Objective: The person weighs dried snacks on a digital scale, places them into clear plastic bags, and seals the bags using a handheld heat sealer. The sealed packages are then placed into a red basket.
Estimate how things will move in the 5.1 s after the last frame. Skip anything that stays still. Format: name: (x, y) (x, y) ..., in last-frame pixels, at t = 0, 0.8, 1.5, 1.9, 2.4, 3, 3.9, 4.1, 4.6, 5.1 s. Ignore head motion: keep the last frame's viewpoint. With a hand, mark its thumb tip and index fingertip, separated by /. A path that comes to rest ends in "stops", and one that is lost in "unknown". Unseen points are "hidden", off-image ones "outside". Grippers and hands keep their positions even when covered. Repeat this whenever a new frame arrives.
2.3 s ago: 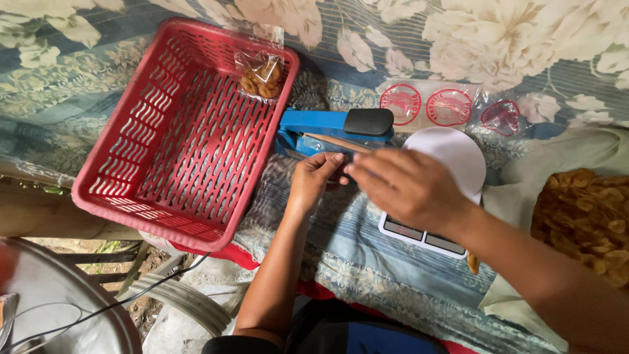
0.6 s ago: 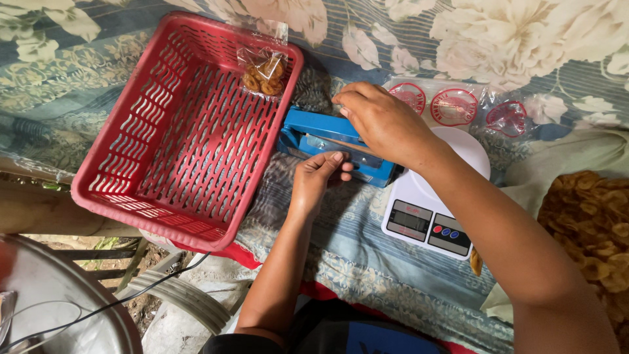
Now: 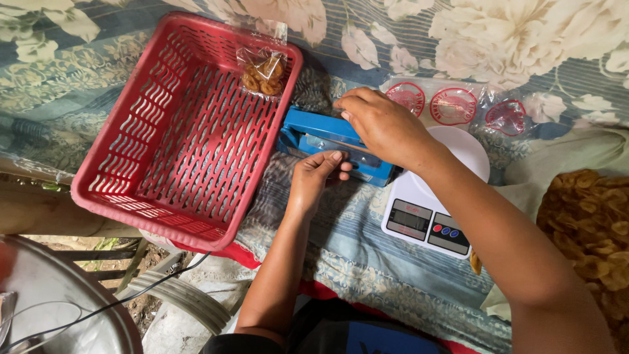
right hand: (346, 116)/(341, 106) (349, 122)/(343, 114) (350, 125)/(343, 116) (350, 127)/(340, 112) (349, 127)/(341, 112) (351, 126)/(341, 112) (351, 127)/(340, 111) (351, 128)/(340, 113) (349, 118)/(344, 110) (351, 76)/(338, 70)

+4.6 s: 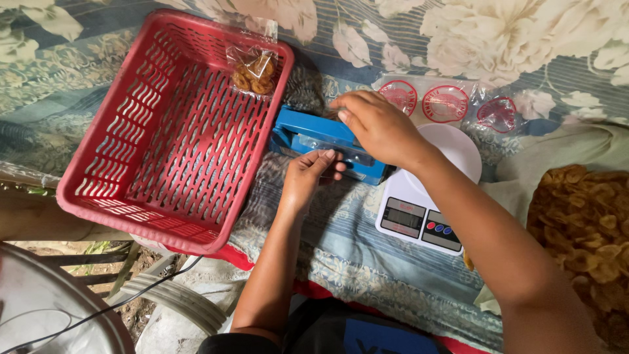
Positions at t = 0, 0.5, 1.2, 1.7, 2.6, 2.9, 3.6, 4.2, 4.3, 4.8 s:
clear plastic bag of dried chips: (331, 147) (338, 147) (346, 142) (362, 141) (513, 136) (503, 127) (487, 131) stops
left hand: (330, 152)/(340, 158) (331, 151)/(340, 156) (335, 146)/(346, 148) (346, 144)/(359, 144) (486, 136)/(484, 122) (480, 126)/(478, 114) (471, 128)/(478, 119) stops
right hand: (342, 115)/(337, 107) (343, 73)/(330, 67) (366, 179)/(375, 137) (387, 149)/(386, 143) (576, 105)/(560, 108) (508, 139)/(505, 116) (498, 139)/(497, 128) (489, 138)/(486, 127) (492, 139)/(487, 126) (494, 136)/(485, 129)

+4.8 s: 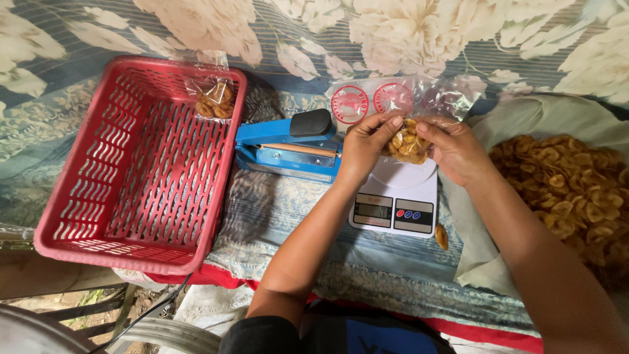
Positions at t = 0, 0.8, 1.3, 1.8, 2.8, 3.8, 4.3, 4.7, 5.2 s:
clear plastic bag of dried chips: (414, 126) (412, 127) (412, 127) (413, 135) (413, 137) (338, 114) (301, 151) (295, 150) (292, 152)
left hand: (397, 120)/(402, 116) (397, 123)/(403, 118) (396, 124)/(401, 117) (399, 127)/(405, 122) (399, 133)/(402, 123) (311, 159)/(319, 163) (294, 168)/(303, 173) (287, 156)/(302, 163) (284, 162)/(295, 167)
right hand: (424, 126)/(416, 121) (419, 131)/(411, 123) (421, 126)/(412, 123) (426, 124)/(421, 116) (436, 119)/(433, 114) (332, 87)/(332, 82) (326, 135)/(322, 119) (318, 170)/(309, 162) (324, 172)/(310, 165)

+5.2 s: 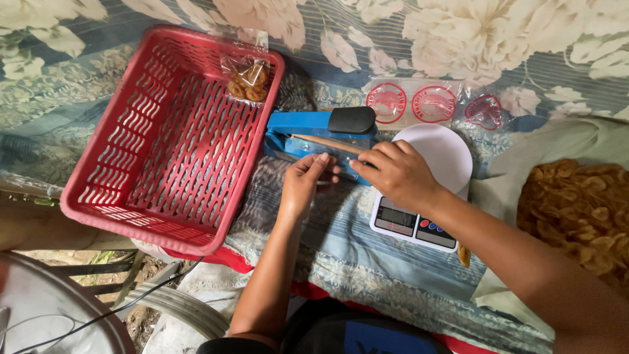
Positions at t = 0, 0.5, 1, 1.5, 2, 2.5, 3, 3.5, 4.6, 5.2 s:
left hand: (323, 156)/(333, 163) (330, 164)/(335, 166) (332, 164)/(339, 162) (330, 162)/(337, 162) (330, 165)/(336, 166) (330, 168)/(337, 168) (328, 169)/(334, 167) stops
right hand: (368, 174)/(354, 164) (367, 179)/(353, 165) (358, 173)/(354, 143) (361, 182)/(352, 146) (374, 175)/(373, 146) (377, 174)/(373, 146) (374, 173)/(370, 146) (404, 93)/(396, 78) (311, 121)/(311, 102) (315, 125)/(313, 107)

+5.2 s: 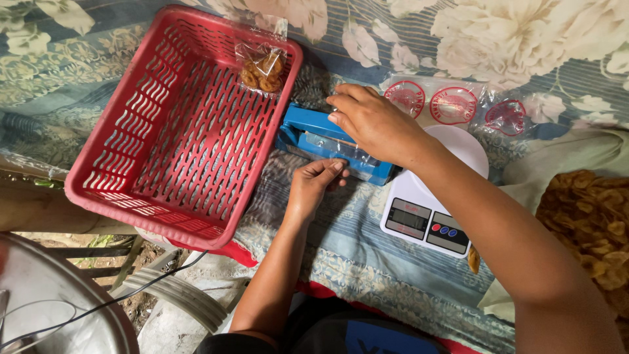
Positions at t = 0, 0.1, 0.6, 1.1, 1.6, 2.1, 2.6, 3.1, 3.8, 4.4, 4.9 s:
left hand: (338, 164)/(345, 162) (338, 164)/(345, 163) (338, 164)/(345, 163) (336, 164)/(343, 163) (337, 165)/(343, 164) (337, 162)/(347, 167) (341, 165)/(349, 170) (340, 164)/(349, 169) (339, 163)/(350, 165) (347, 153)/(359, 154) (349, 157)/(358, 160)
right hand: (333, 119)/(332, 101) (334, 119)/(332, 102) (336, 119)/(336, 104) (338, 120)/(336, 105) (338, 122)/(336, 103) (337, 122)/(337, 101) (337, 121)/(337, 100) (337, 121)/(337, 101) (332, 102)/(333, 86) stops

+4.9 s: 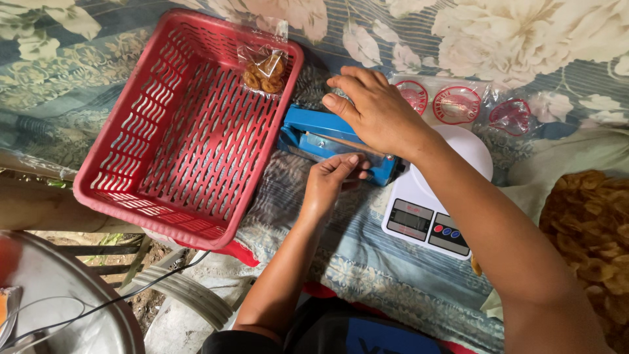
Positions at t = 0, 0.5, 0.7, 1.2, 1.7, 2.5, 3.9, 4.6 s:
right hand: (331, 103)/(333, 83) (330, 109)/(332, 89) (330, 110)/(332, 91) (327, 112)/(329, 92) (332, 117)/(333, 98) (335, 123)/(336, 106) stops

